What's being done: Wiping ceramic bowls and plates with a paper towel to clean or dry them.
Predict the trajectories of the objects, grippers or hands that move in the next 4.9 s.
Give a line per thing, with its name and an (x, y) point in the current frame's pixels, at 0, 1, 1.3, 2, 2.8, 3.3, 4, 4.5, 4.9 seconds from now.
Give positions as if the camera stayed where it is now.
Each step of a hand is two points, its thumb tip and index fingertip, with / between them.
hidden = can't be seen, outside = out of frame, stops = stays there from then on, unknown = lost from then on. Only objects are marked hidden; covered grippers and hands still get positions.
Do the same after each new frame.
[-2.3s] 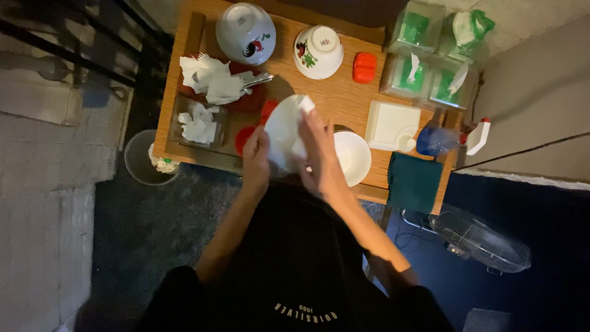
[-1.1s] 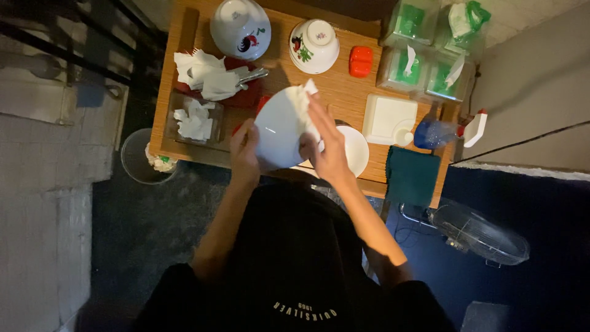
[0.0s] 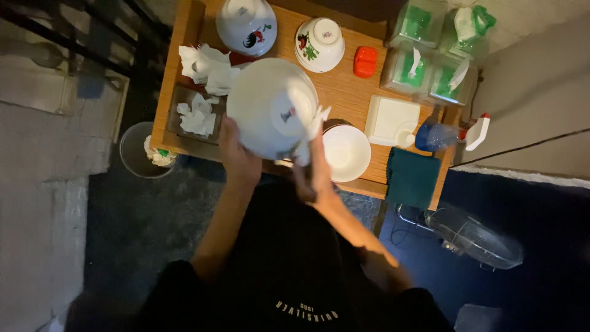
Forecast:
white bowl with green rim: (272, 108) (303, 131) (297, 128) (308, 132) (305, 99) (255, 32) (238, 28) (239, 32) (246, 31)
crumpled white paper towel: (314, 127) (328, 100) (337, 106) (353, 122) (344, 98) (289, 25) (261, 15) (262, 15) (282, 50)
left hand: (228, 117)/(239, 101) (293, 155)/(292, 155) (309, 161)/(307, 159) (279, 146)/(287, 137) (290, 99)/(286, 99) (242, 24)/(227, 12) (227, 18)/(215, 22) (230, 21)/(215, 28) (222, 15)/(207, 16)
right hand: (289, 154)/(313, 113) (335, 112)/(322, 121) (322, 130)/(328, 117) (340, 133)/(344, 127) (339, 92)/(337, 86) (266, 22)/(277, 22) (240, 8)/(263, 18) (240, 9)/(262, 14) (280, 40)/(282, 44)

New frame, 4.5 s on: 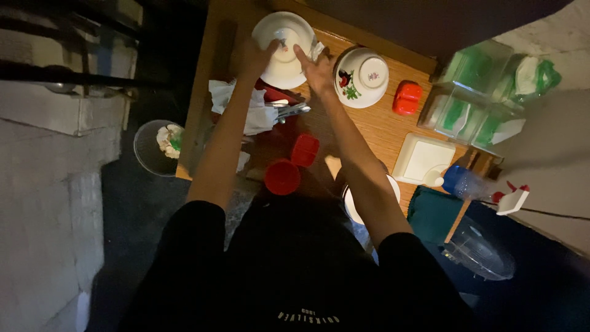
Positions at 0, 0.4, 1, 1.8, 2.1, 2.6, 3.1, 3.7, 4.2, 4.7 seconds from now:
white bowl with green rim: (283, 50) (299, 54) stops
white bowl with rooster pattern: (369, 198) (369, 198) (369, 198) (374, 196) (374, 197) (385, 203) (336, 182) (322, 179) (341, 189) (353, 186)
crumpled white paper towel: (317, 51) (334, 97) (416, 212) (413, 233) (411, 228) (426, 236) (388, 215) (321, 200) (352, 190) (335, 201)
left hand: (277, 42)/(257, 43) (271, 46)/(253, 41) (351, 180)/(349, 167) (358, 193)/(351, 181) (359, 199)/(351, 191) (376, 202)/(364, 200) (310, 188)/(303, 170) (296, 195)/(288, 174) (317, 195)/(310, 176) (326, 192)/(326, 174)
right hand: (295, 48)/(316, 43) (335, 91)/(334, 87) (409, 205)/(409, 199) (402, 228)/(409, 228) (405, 227)/(412, 224) (419, 233)/(421, 227) (372, 214)/(382, 207) (328, 212)/(328, 196) (344, 194)/(348, 191) (339, 211)/(342, 189)

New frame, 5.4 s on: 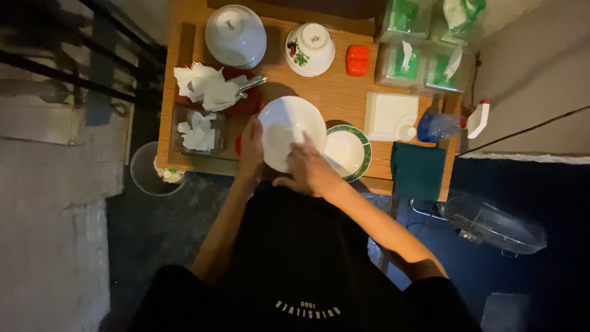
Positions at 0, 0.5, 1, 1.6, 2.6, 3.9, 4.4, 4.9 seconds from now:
white bowl with rooster pattern: (291, 133) (282, 125) (286, 130) (307, 133) (301, 136) (298, 129) (297, 123) (305, 128)
crumpled white paper towel: (297, 142) (299, 134) (307, 134) (305, 126) (282, 129) (294, 120) (277, 131) (282, 137)
left hand: (259, 118)/(264, 113) (250, 113)/(257, 103) (255, 119)/(261, 108) (272, 122)/(277, 120) (261, 123)/(272, 119) (265, 115)/(271, 113) (258, 109)/(268, 105) (268, 116)/(277, 121)
right hand: (281, 176)/(287, 150) (276, 177)/(284, 140) (287, 177)/(298, 135) (287, 158)/(298, 123) (281, 161)/(287, 123) (284, 159)/(301, 119) (276, 178)/(281, 131) (278, 170)/(284, 134)

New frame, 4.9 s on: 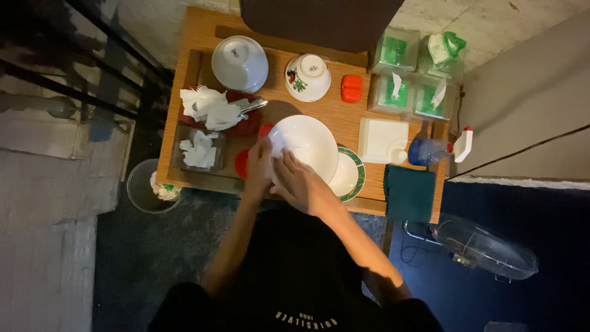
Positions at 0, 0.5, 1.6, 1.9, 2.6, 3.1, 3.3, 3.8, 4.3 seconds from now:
crumpled white paper towel: (279, 159) (283, 160) (292, 141) (298, 161) (295, 162) (292, 153) (290, 161) (295, 157) (313, 152)
left hand: (267, 139)/(276, 144) (260, 135)/(270, 137) (275, 138)/(280, 143) (263, 135)/(272, 132) (269, 144)/(275, 146) (271, 138)/(278, 141) (271, 133)/(277, 135) (270, 131)/(275, 131) (270, 127)/(274, 124)
right hand: (273, 189)/(281, 156) (277, 193)/(281, 169) (285, 177)/(284, 144) (291, 195)/(293, 170) (298, 184)/(298, 164) (286, 188)/(280, 155) (280, 196)/(281, 162) (283, 202)/(288, 164) (299, 190)/(298, 162)

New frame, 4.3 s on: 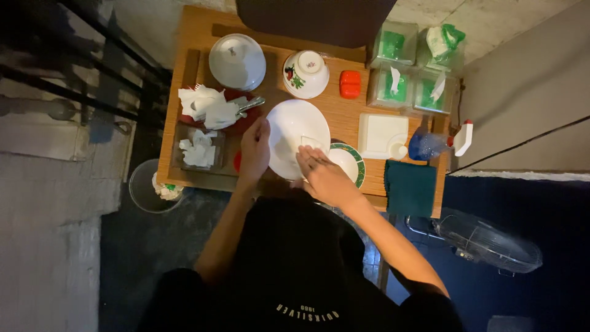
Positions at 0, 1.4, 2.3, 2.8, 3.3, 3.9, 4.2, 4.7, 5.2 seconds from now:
white bowl with rooster pattern: (297, 138) (295, 143) (293, 152) (294, 155) (292, 155) (293, 148) (290, 154) (290, 157) (291, 152)
crumpled white paper towel: (310, 146) (306, 143) (270, 155) (283, 154) (293, 148) (299, 164) (309, 160) (326, 154) (319, 131)
left hand: (265, 121)/(270, 119) (265, 126)/(273, 128) (258, 139)/(268, 146) (262, 141)/(266, 143) (260, 140)/(264, 141) (269, 132)/(265, 129) (268, 122)/(267, 126) (258, 152)/(265, 144) (276, 152)/(278, 150)
right hand: (298, 184)/(295, 156) (298, 185)/(298, 154) (266, 191)/(265, 158) (279, 195)/(277, 164) (274, 203)/(280, 164) (283, 174)/(284, 178) (296, 176)/(296, 172) (310, 158)/(316, 148) (317, 144)/(318, 131)

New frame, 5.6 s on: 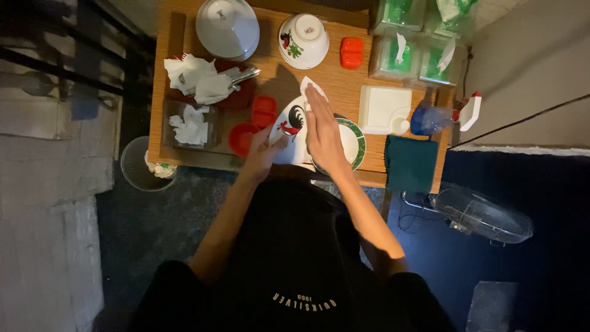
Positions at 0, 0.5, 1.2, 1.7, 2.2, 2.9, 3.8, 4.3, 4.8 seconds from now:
white bowl with rooster pattern: (297, 131) (291, 127) (284, 114) (284, 116) (296, 132) (289, 125) (220, 49) outside (200, 2)
crumpled white paper towel: (311, 90) (290, 95) (293, 101) (296, 133) (304, 108) (338, 123) (260, 55) outside (227, 8)
left hand: (292, 136)/(290, 135) (282, 134)/(284, 133) (260, 121)/(266, 108) (249, 120)/(259, 106) (272, 132)/(284, 124) (254, 126)/(267, 122) (210, 41)/(193, 40) outside/(174, 0) outside
right hand: (307, 113)/(304, 87) (289, 123)/(279, 98) (285, 132)/(279, 107) (287, 154)/(286, 131) (299, 133)/(295, 105) (349, 114)/(346, 101) (232, 52)/(257, 43) outside (209, 1)/(226, 5)

